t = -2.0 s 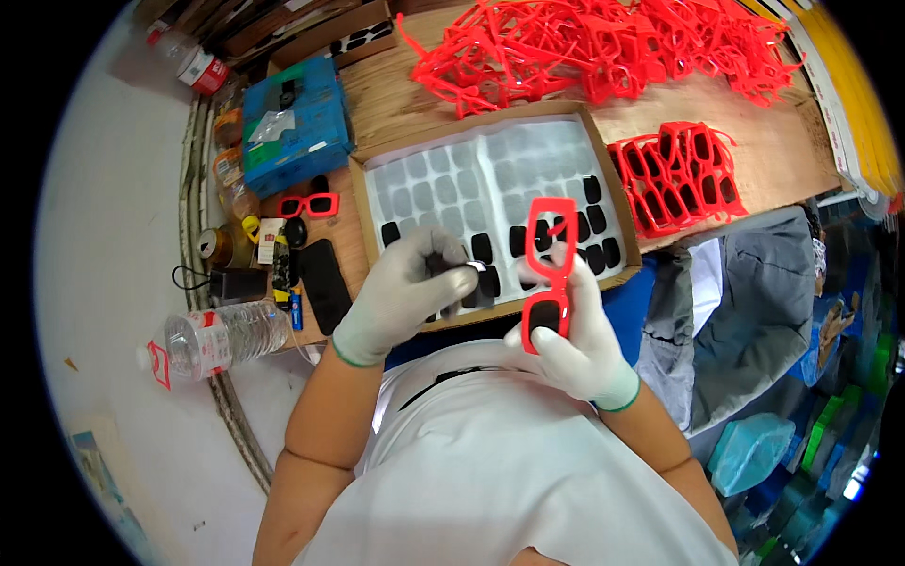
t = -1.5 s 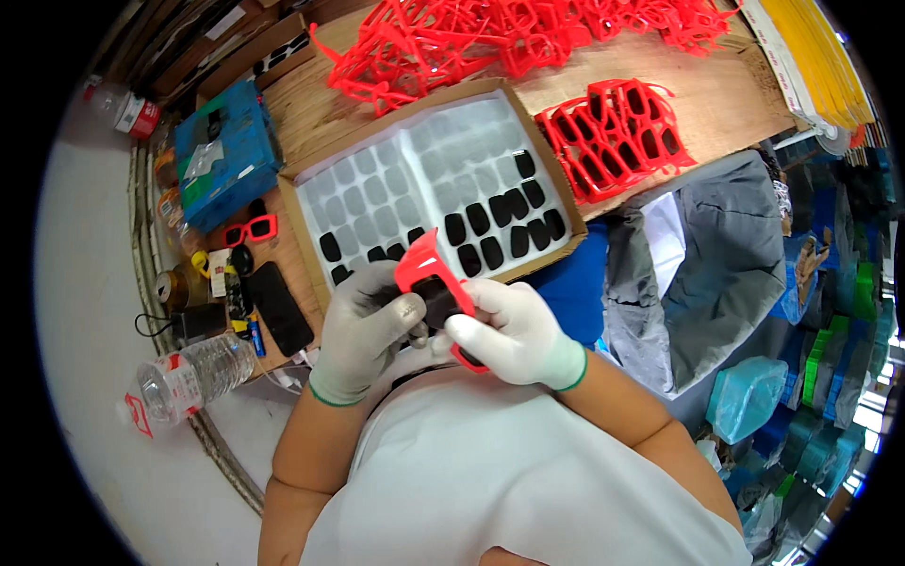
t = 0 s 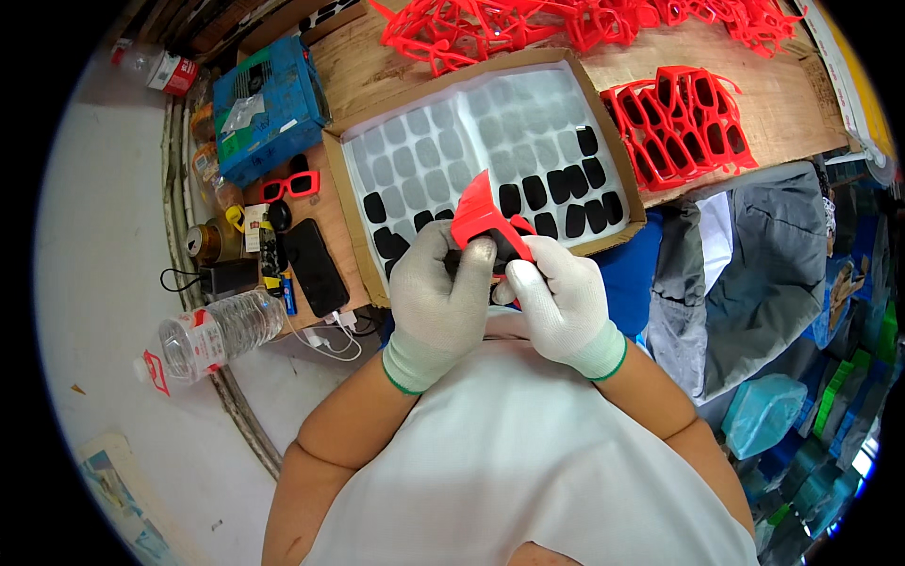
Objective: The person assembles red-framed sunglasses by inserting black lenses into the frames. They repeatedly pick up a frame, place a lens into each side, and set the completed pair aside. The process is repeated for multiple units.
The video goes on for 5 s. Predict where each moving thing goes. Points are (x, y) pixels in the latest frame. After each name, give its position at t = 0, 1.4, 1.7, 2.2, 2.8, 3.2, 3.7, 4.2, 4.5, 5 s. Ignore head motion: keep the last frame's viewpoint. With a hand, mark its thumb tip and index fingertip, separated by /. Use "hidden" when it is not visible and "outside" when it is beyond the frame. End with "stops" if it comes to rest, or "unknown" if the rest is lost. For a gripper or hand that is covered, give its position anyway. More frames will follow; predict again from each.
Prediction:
red sunglasses frame: (495, 233) (474, 285) (471, 273) (472, 257) (517, 250) (751, 107) (729, 126) (740, 117) stops
black lens: (489, 249) (487, 313) (473, 296) (473, 276) (519, 267) (746, 108) (729, 103) hidden hidden hidden
red sunglasses frame: hidden hidden hidden hidden hidden (388, 17) (407, 5) (449, 162) (448, 245) (469, 252)
black lens: (587, 140) (587, 140) (587, 140) (587, 140) (587, 140) (587, 140) (587, 140) (564, 169) (544, 195) (491, 263)
left hand: (482, 242)/(479, 240) (466, 330)/(488, 320) (456, 304)/(470, 287) (468, 281)/(458, 273) (495, 268)/(508, 235) (381, 34)/(374, 10) (396, 20)/(391, 17) (439, 200)/(431, 184) (440, 293)/(453, 252) (460, 289)/(472, 271)
right hand: (514, 265)/(503, 256) (500, 330)/(499, 344) (490, 315)/(492, 329) (487, 295)/(496, 306) (555, 273)/(559, 279) (757, 123)/(755, 124) (745, 111)/(748, 109) (582, 161)/(588, 135) (586, 154)/(583, 150) (503, 268)/(497, 243)

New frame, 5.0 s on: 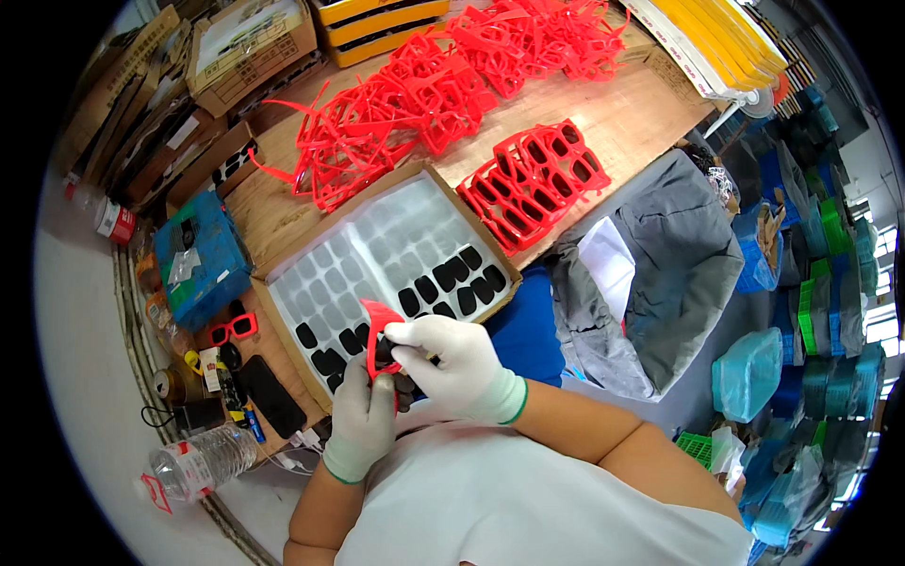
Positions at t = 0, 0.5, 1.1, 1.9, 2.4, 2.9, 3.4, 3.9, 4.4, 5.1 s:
red sunglasses frame: (379, 347) (403, 348) (408, 353) (394, 379) (398, 372) (399, 372) (395, 372) (394, 371) (398, 369) (402, 374)
black lens: (392, 348) (411, 368) (411, 369) (399, 393) (400, 386) (402, 388) (397, 387) (394, 386) (398, 383) (402, 388)
left hand: (382, 377)/(389, 362) (400, 390)/(407, 380) (399, 385)/(411, 380) (388, 415)/(402, 390) (388, 405)/(402, 400) (393, 408)/(406, 388) (388, 406)/(400, 394) (393, 403)/(395, 397) (392, 403)/(401, 393) (400, 410)/(401, 400)
right hand: (405, 350)/(393, 333) (420, 359)/(403, 363) (431, 361)/(411, 366) (415, 383)/(402, 386) (420, 379)/(409, 385) (418, 381)/(401, 383) (413, 382)/(404, 387) (406, 381)/(398, 384) (416, 369)/(401, 374) (424, 392)/(407, 387)

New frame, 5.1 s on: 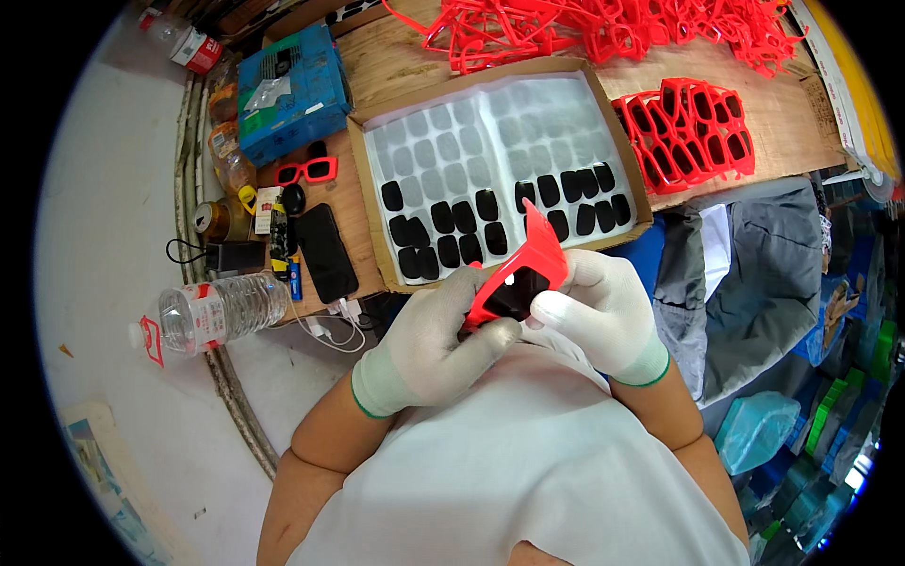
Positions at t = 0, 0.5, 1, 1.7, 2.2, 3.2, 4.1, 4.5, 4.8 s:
red sunglasses frame: (518, 275) (507, 268) (505, 266) (504, 260) (476, 253) (531, 210) (548, 220) (510, 250) (494, 253)
black lens: (518, 291) (505, 289) (505, 283) (502, 276) (449, 240) (544, 246) (546, 271) (528, 326) (520, 324)
black lens: (392, 195) (392, 195) (392, 195) (392, 195) (392, 195) (393, 194) (442, 255) (497, 270) (495, 277)
left hand: (498, 317)/(499, 304) (495, 311)/(491, 284) (484, 304)/(490, 285) (486, 309)/(487, 270) (447, 250)/(446, 223) (398, 199)/(390, 166) (454, 258)/(459, 242) (485, 274)/(484, 250) (477, 280)/(491, 254)
right hand: (543, 306)/(521, 293) (519, 288)/(516, 297) (517, 293)/(504, 293) (513, 294)/(502, 288) (487, 321)/(478, 273) (547, 265)/(518, 213) (558, 282)/(532, 210) (516, 298)/(503, 280) (518, 295)/(497, 297)

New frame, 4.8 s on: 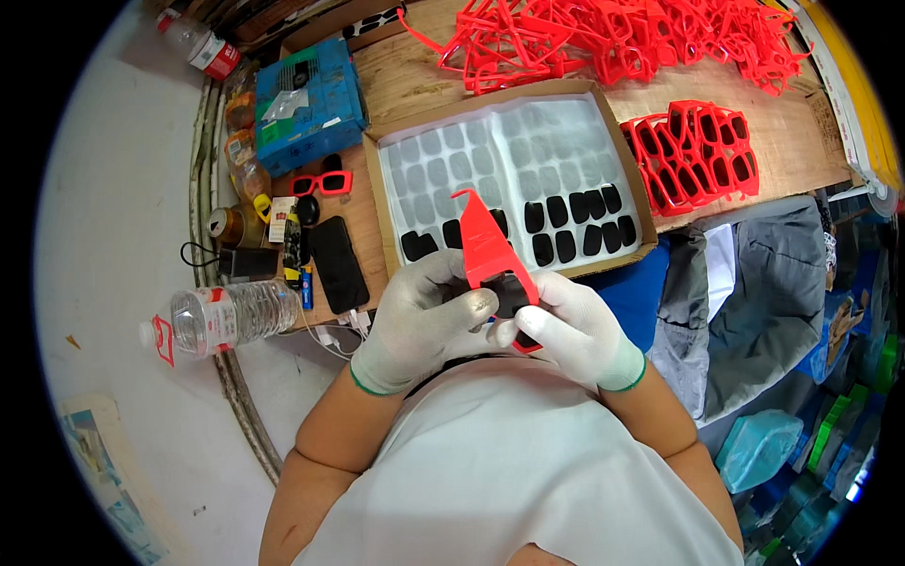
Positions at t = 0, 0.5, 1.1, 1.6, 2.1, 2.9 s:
left hand: (486, 297)/(500, 273) (492, 286)/(502, 269) (490, 289)/(499, 274) (487, 276)/(489, 271) (483, 304)/(497, 298) (490, 288)/(488, 280)
right hand: (525, 312)/(505, 313) (525, 303)/(507, 310) (523, 301)/(502, 300) (517, 305)/(502, 309) (515, 323)/(494, 325) (507, 305)/(512, 323)

